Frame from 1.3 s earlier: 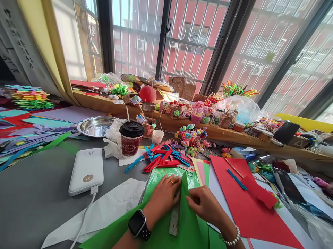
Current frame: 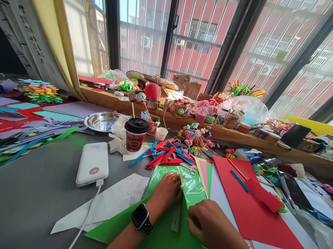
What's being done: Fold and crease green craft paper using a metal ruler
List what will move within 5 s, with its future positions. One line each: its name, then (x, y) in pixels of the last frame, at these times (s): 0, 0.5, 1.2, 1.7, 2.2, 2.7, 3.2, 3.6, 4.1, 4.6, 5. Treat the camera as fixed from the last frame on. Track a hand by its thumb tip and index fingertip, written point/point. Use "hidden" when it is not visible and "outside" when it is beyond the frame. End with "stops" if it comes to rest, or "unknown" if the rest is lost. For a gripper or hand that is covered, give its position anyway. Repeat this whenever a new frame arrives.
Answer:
large green paper sheet: (159, 230) (161, 222) (142, 209) (144, 202) (141, 200) (141, 203) (140, 203) (139, 204) (142, 202) stops
metal ruler: (177, 209) (179, 195) (178, 214) (177, 206) (175, 203) (175, 204) (177, 204) (179, 204) (179, 201) stops
green paper strip: (187, 225) (195, 198) (197, 205) (196, 198) (195, 198) (195, 201) (196, 199) (197, 199) (197, 195) stops
left hand: (180, 190)/(184, 183) (182, 179)/(186, 174) (183, 201)/(184, 182) (182, 196)/(183, 178) (180, 202)/(184, 185) (181, 204)/(183, 184) (182, 202)/(184, 185) (183, 204)/(185, 185) (183, 201)/(185, 184) stops
right hand: (193, 221)/(199, 229) (199, 196)/(210, 203) (201, 195)/(211, 203) (200, 190)/(210, 199) (200, 191)/(210, 198) (201, 191)/(210, 200) (201, 191)/(211, 199) (201, 191)/(211, 200) (201, 185)/(209, 195) stops

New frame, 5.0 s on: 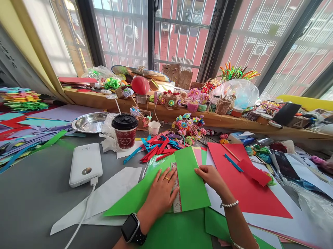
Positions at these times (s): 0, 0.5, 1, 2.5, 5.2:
metal ruler: (176, 187) (176, 188) (176, 188) (176, 197) (173, 185)
green paper strip: (191, 180) (191, 180) (190, 179) (177, 190) (230, 157)
left hand: (180, 188)/(179, 173) (179, 187)/(179, 173) (179, 188)/(178, 174) (179, 192)/(178, 174) (183, 218)/(177, 173)
right hand: (194, 169)/(202, 177) (194, 169)/(203, 176) (194, 168)/(202, 176) (189, 182)/(189, 187) (214, 149)/(214, 160)

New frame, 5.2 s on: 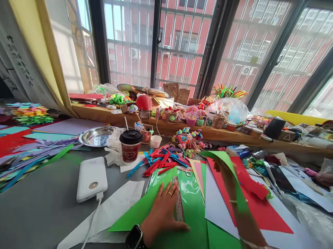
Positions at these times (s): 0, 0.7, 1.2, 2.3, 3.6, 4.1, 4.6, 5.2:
large green paper sheet: (143, 211) (158, 210) (158, 206) (177, 166) (187, 156) (182, 159) (176, 161) (172, 164)
metal ruler: (178, 201) (192, 207) (197, 215) (131, 194) stops
green paper strip: (228, 169) (204, 173) (211, 176) stops
left hand: (189, 236)/(181, 188) (184, 248)/(198, 221) (188, 225)/(197, 218) (170, 163)/(169, 160) (178, 162)/(174, 157) (174, 164)/(173, 162) (173, 162)/(176, 159) (172, 161)/(172, 157)
right hand: (215, 162)/(216, 174) (208, 171)/(211, 163) (185, 181)/(179, 178) (202, 169)/(198, 168) (196, 171)/(195, 166) (198, 169)/(199, 160) (196, 183)/(188, 161) (176, 195)/(172, 173)

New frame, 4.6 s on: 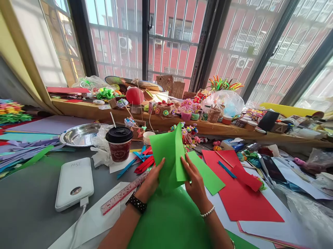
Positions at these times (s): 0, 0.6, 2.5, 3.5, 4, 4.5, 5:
large green paper sheet: (169, 158) (165, 161) (176, 192) (200, 202) (188, 210) (190, 214) (187, 210)
right hand: (190, 179)/(182, 158) (169, 193)/(164, 171) (176, 172)/(174, 173) (185, 165)/(191, 170) (175, 184)/(182, 185) (176, 186)/(183, 190) (187, 187)/(196, 191)

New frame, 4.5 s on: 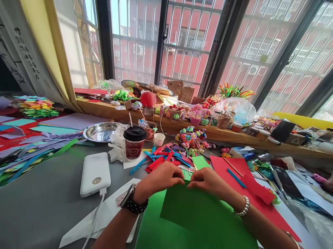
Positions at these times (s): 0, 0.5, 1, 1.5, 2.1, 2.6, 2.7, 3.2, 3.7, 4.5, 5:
large green paper sheet: (200, 214) (197, 211) (188, 222) (176, 212) (199, 172) (187, 164) (190, 163) (187, 172) (185, 180) (185, 200) (190, 225)
left hand: (182, 181)/(185, 183) (177, 180)/(176, 182) (187, 193)/(186, 199) (178, 189)/(177, 193) (167, 158)/(167, 166) (183, 171)/(180, 173) (183, 174)/(179, 176) (181, 173)/(179, 174) (179, 172)/(176, 174) (179, 177)/(174, 179) (187, 181)/(184, 181)
right hand: (187, 186)/(193, 191) (197, 188)/(205, 193) (193, 196)/(198, 200) (197, 183)/(198, 185) (207, 167)/(207, 171) (192, 172)/(190, 172) (193, 172)/(190, 172) (191, 175)/(189, 176) (196, 172)/(198, 176) (197, 170)/(198, 175) (184, 185)/(185, 190)

